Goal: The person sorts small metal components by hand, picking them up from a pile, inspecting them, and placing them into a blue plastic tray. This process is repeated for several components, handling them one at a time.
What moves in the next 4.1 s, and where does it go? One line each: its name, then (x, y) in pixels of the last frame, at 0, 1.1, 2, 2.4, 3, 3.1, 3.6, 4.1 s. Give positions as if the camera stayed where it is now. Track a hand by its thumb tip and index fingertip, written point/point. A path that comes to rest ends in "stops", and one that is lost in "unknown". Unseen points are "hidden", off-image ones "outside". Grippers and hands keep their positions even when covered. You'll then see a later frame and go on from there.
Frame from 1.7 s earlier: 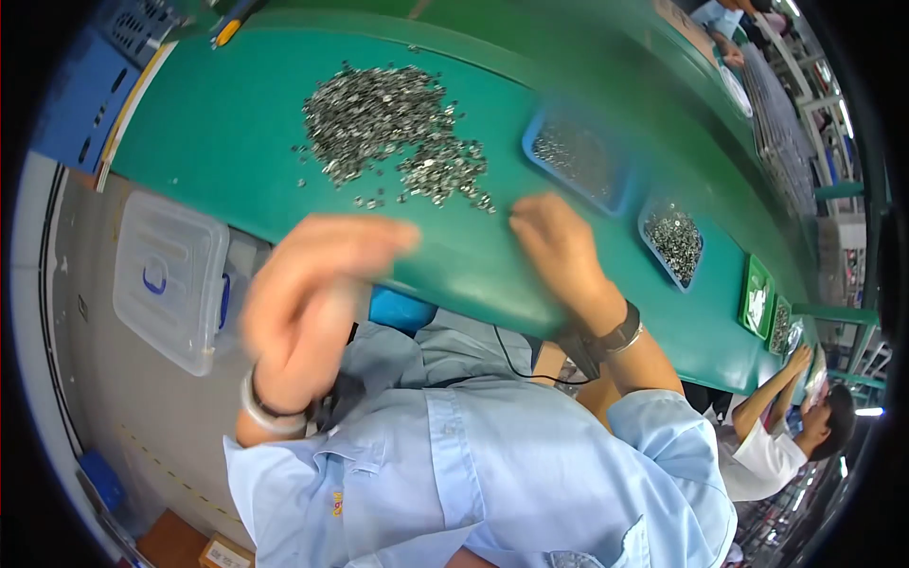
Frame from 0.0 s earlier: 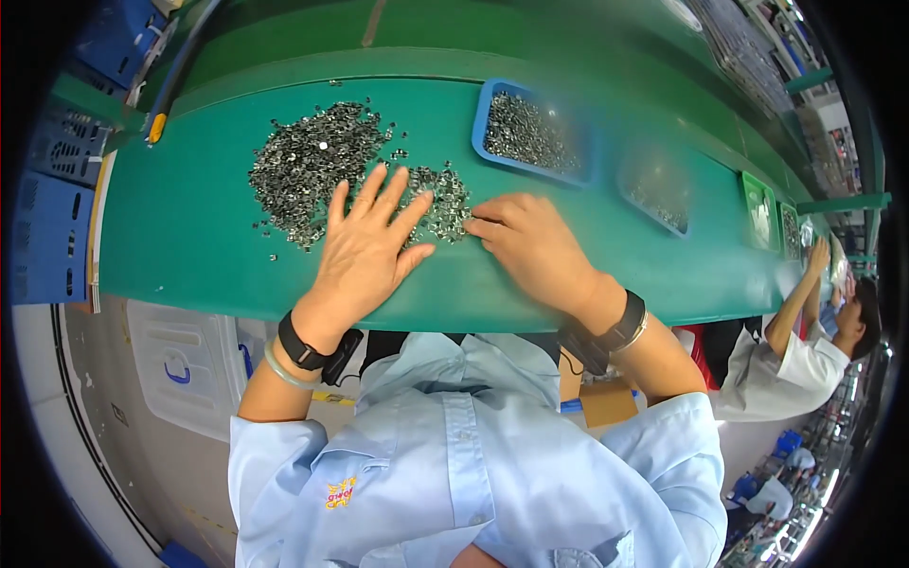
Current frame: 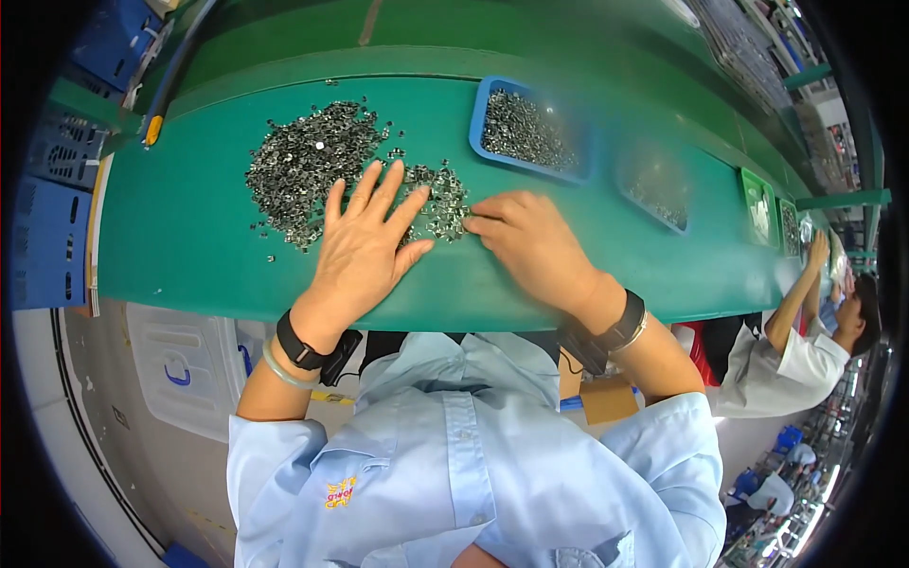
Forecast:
small metal component: hidden (469, 216) (480, 248) (482, 256) (483, 257) (485, 258) stops
left hand: (423, 243)/(421, 188) (462, 275)/(467, 257) (467, 250)/(480, 248) (468, 255)/(483, 252) (468, 252)/(481, 255) (469, 252)/(482, 255) (470, 251)/(476, 260) (474, 255)/(475, 261)
right hand: (494, 243)/(473, 222) (493, 228)/(484, 215) (488, 259)/(491, 239) (489, 265)/(496, 251) stops

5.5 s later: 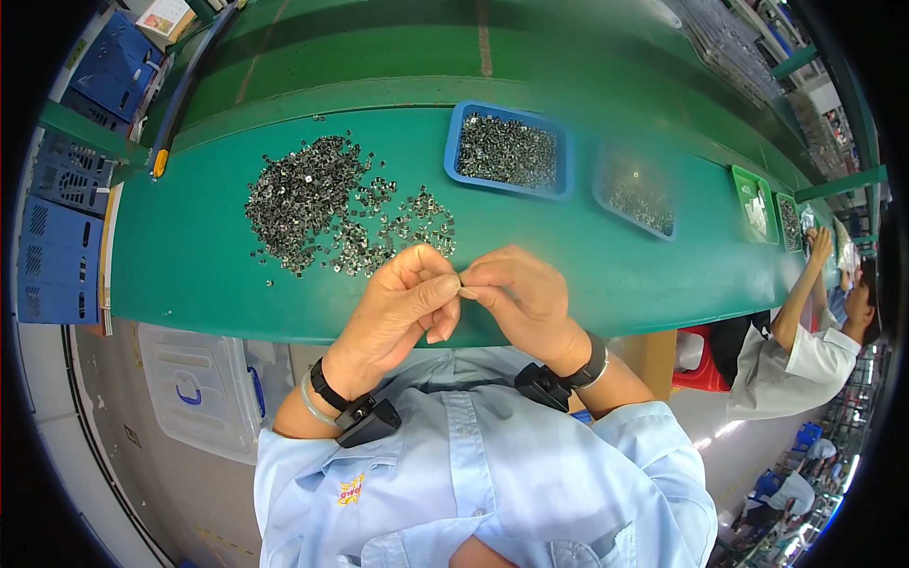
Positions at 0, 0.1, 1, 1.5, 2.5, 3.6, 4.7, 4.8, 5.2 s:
small metal component: hidden hidden hidden (455, 244) (460, 253) (466, 262) (478, 272) stops
left hand: (448, 274)/(441, 286) (448, 270)/(448, 282) (404, 260)/(413, 266) (406, 276)/(416, 275) (447, 248)/(471, 262) (453, 252)/(466, 266) (460, 264)/(473, 271) stops
right hand: (465, 289)/(469, 281) (466, 289)/(469, 276) (517, 186)/(519, 171) (468, 248)/(468, 237) (470, 263)/(470, 245) (475, 274)/(480, 258) (482, 282)/(489, 271) stops

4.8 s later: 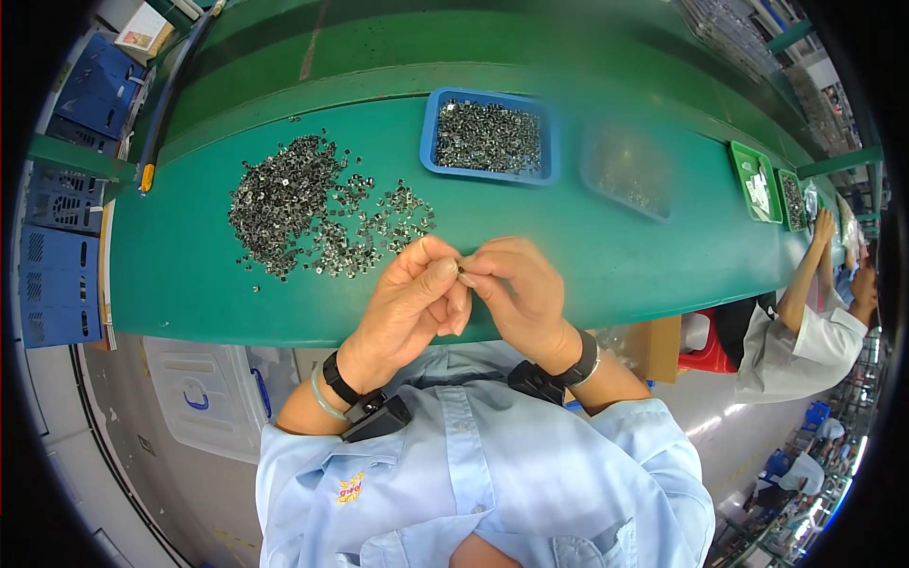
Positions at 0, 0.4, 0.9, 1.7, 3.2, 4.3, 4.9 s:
left hand: (441, 261)/(455, 265) (441, 257)/(457, 263) (444, 257)/(461, 264) (436, 260)/(452, 264) (432, 254)/(449, 263) (407, 238)/(421, 235) (412, 277)/(424, 275)
right hand: (465, 275)/(470, 264) (466, 274)/(472, 262) (468, 269)/(473, 254) (464, 276)/(466, 262) (461, 270)/(459, 257) (480, 181)/(484, 166) (461, 282)/(458, 269)

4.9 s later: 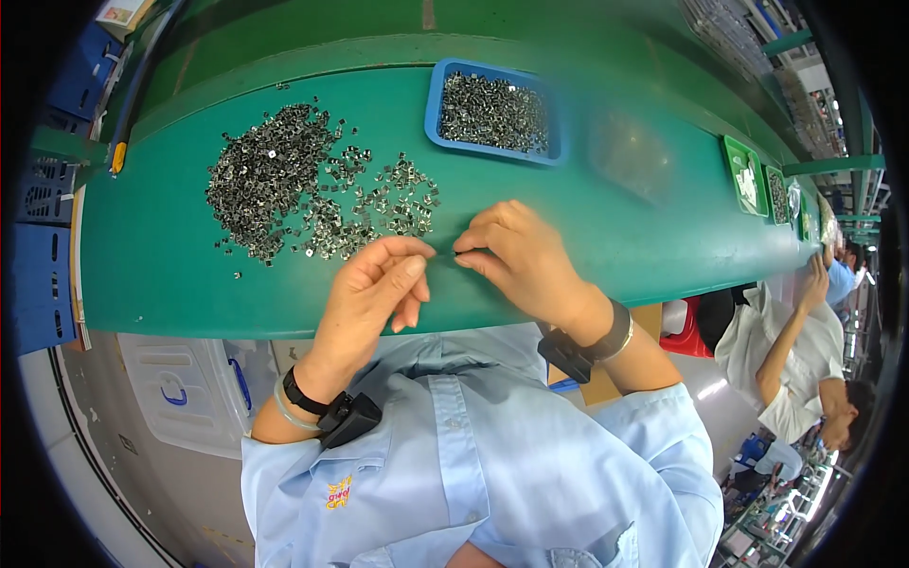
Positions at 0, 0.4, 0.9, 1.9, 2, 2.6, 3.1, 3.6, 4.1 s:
small metal component: (454, 254) (469, 256) (478, 258) (493, 270) (490, 272) (488, 262) (492, 255) (483, 259) (485, 260)
left hand: (416, 259)/(428, 257) (442, 250)/(456, 253) (449, 250)/(457, 258) (455, 253)/(465, 257) (455, 257)/(461, 262) (455, 248)/(461, 263) (460, 250)/(471, 258) (455, 251)/(459, 256) (455, 243)/(471, 246)
right hand: (465, 264)/(462, 251) (467, 266)/(471, 250) (472, 266)/(479, 249) (481, 272)/(490, 259) (481, 274)/(490, 261) (479, 266)/(483, 254) stops

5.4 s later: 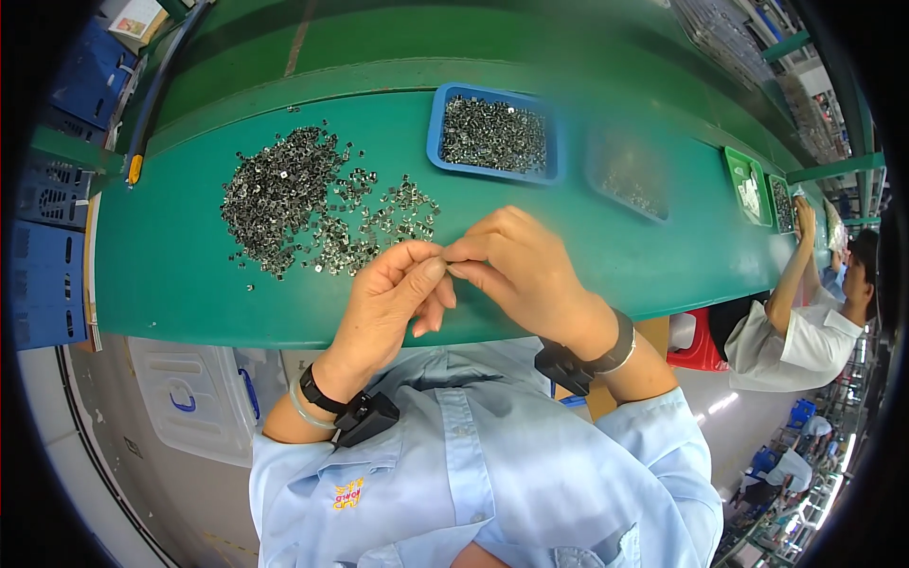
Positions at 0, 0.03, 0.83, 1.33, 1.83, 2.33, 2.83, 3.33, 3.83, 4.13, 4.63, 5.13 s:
small metal component: (446, 263) (448, 263) (451, 269) (454, 285) (458, 275) (459, 284) (458, 277) (454, 272) (455, 274) (456, 276) (455, 263) (448, 260)
left hand: (433, 261)/(448, 263) (434, 261)/(449, 264) (435, 264)/(447, 269) (436, 272)/(443, 282) (436, 266)/(449, 271) (441, 274)/(450, 279) (447, 268)/(451, 276) (435, 263)/(448, 267) (437, 271)/(448, 272) (439, 272)/(446, 272) (435, 259)/(460, 253) (432, 268)/(440, 257)
right hand: (461, 271)/(457, 256) (460, 272)/(457, 256) (461, 277)/(462, 263) (463, 290)/(467, 277) (467, 282)/(470, 269) (467, 290)/(470, 277) (465, 284)/(467, 271) (461, 281)/(464, 265) (461, 283)/(464, 269) (461, 280)/(464, 266) (464, 274)/(465, 260) (459, 267)/(459, 253)

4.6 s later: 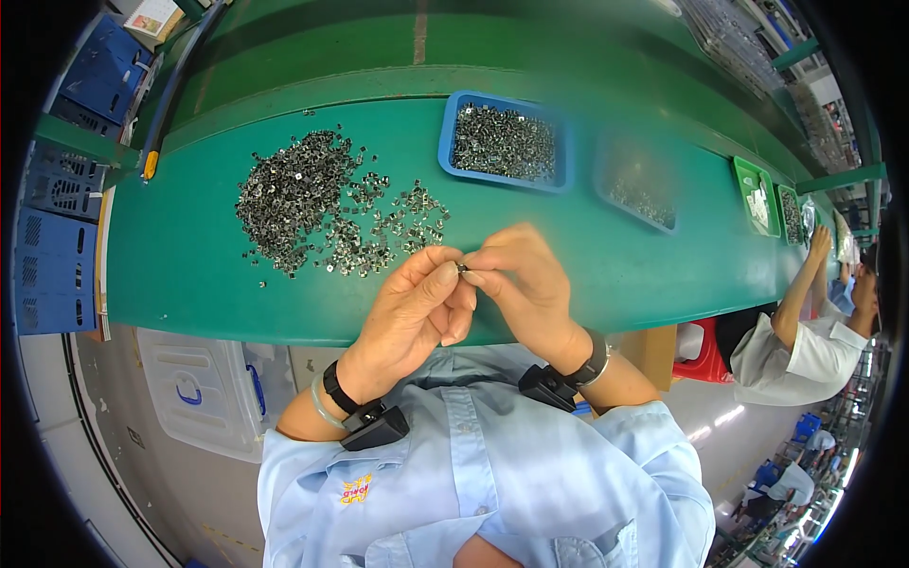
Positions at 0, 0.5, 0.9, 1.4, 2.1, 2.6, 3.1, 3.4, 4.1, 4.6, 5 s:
small metal component: (462, 267) (454, 264) (451, 260) (452, 260) (453, 265) (454, 261) (456, 260) (456, 260) (455, 260) (467, 236) hidden
left hand: (442, 262)/(466, 257) (438, 270)/(447, 260) (440, 270)/(447, 259) (441, 272)/(447, 256) (445, 279)/(451, 263) (448, 276)/(449, 261) (449, 273)/(453, 260) (449, 274)/(453, 259) (437, 261)/(454, 273) (436, 262)/(452, 274) (390, 264)/(404, 268)
right hand: (470, 277)/(471, 264) (465, 271)/(465, 257) (461, 271)/(464, 254) (464, 270)/(467, 253) (466, 271)/(470, 257) (469, 269)/(470, 257) (472, 266)/(473, 257) (473, 267)/(473, 257) (471, 270)/(462, 251) (475, 241)/(476, 229) (474, 219)/(473, 206)

